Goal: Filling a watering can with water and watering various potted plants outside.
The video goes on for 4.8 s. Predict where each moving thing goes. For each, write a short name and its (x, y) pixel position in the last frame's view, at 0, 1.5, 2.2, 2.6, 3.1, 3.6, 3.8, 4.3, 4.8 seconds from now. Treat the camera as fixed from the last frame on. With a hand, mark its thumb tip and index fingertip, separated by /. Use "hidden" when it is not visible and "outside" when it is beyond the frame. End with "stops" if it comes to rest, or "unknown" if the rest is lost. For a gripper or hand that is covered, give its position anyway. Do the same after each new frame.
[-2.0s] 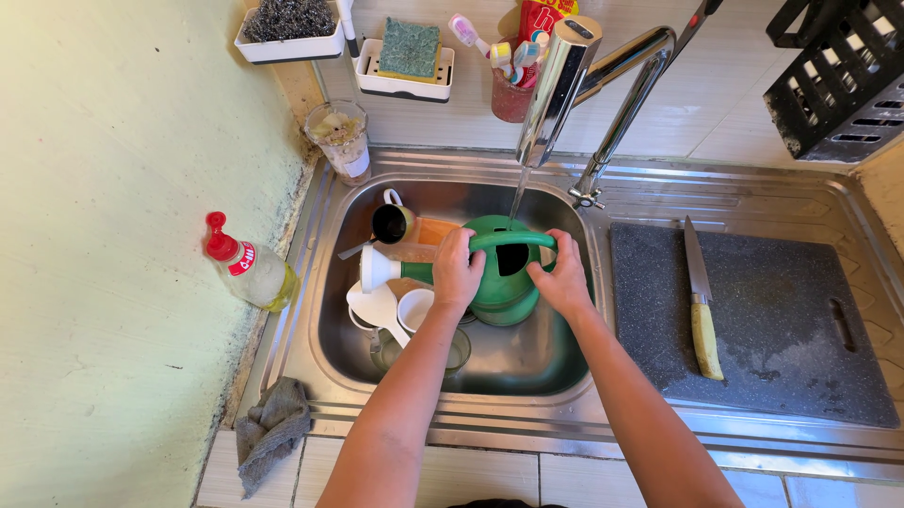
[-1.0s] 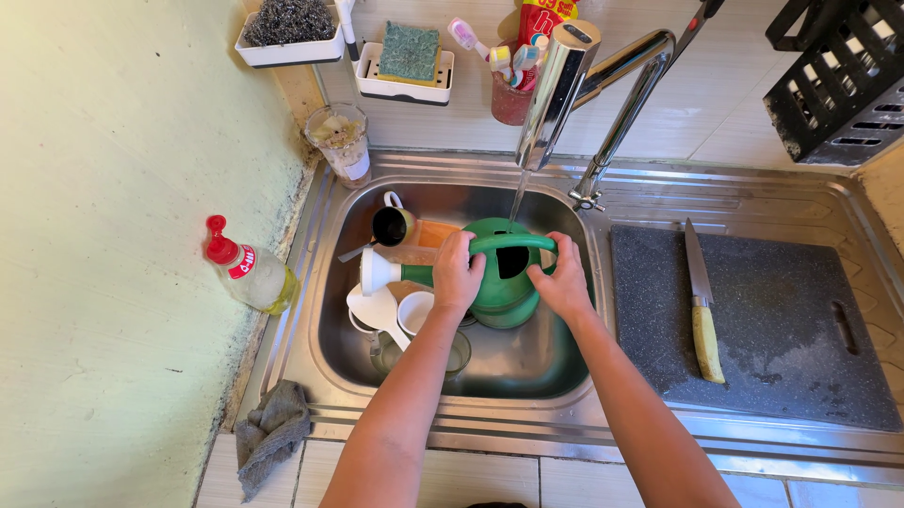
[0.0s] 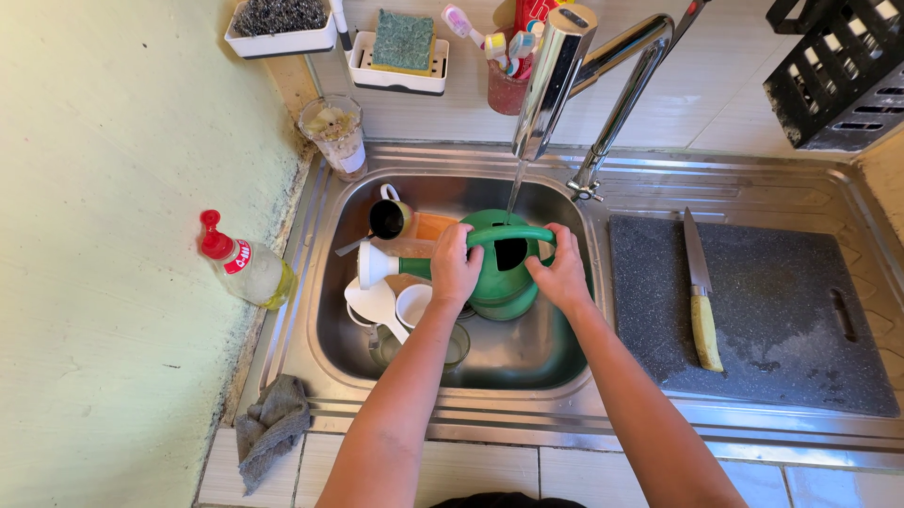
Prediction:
right hand: (532, 258)/(548, 227) (534, 259)/(552, 227) (536, 259)/(555, 228) (537, 257)/(555, 227) (505, 245)/(555, 224) (505, 255)/(568, 220) (506, 262)/(564, 219) (506, 277)/(559, 220) (506, 276)/(557, 219)

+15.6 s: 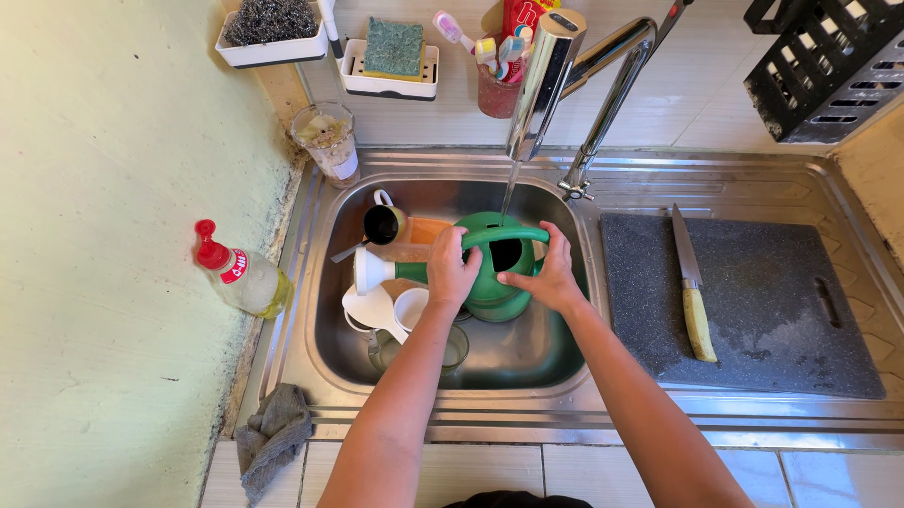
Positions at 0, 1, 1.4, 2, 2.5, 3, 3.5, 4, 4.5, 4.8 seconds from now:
right hand: (501, 279)/(547, 221) (500, 282)/(544, 222) (500, 281)/(544, 222) (498, 282)/(542, 221) (498, 280)/(540, 220) (498, 279)/(540, 218) (498, 279)/(540, 218) (499, 278)/(542, 217) (493, 255)/(532, 207) (474, 288)/(477, 237)

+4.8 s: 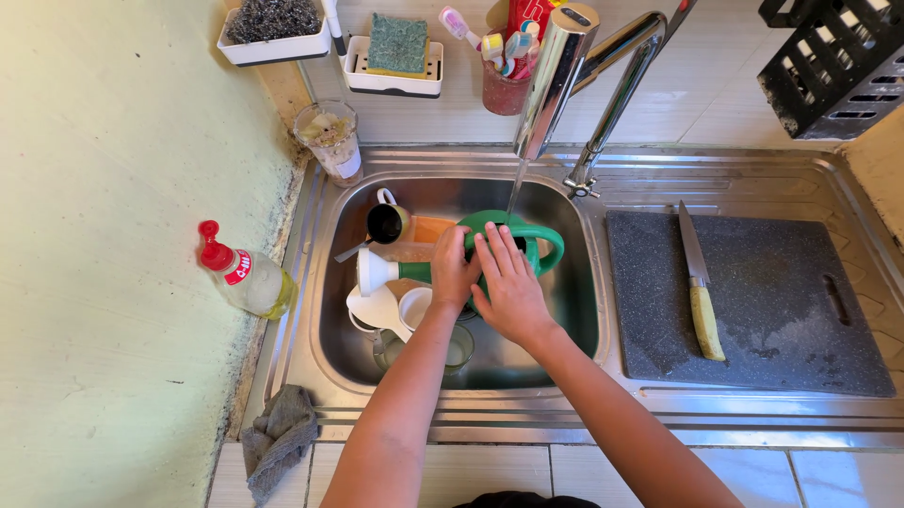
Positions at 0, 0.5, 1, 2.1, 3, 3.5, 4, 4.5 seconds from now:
left hand: (481, 244)/(470, 234) (491, 250)/(470, 235) (466, 233)/(470, 239) stops
right hand: (476, 287)/(480, 236) (484, 286)/(486, 236) (540, 262)/(552, 216) (546, 269)/(558, 214) stops

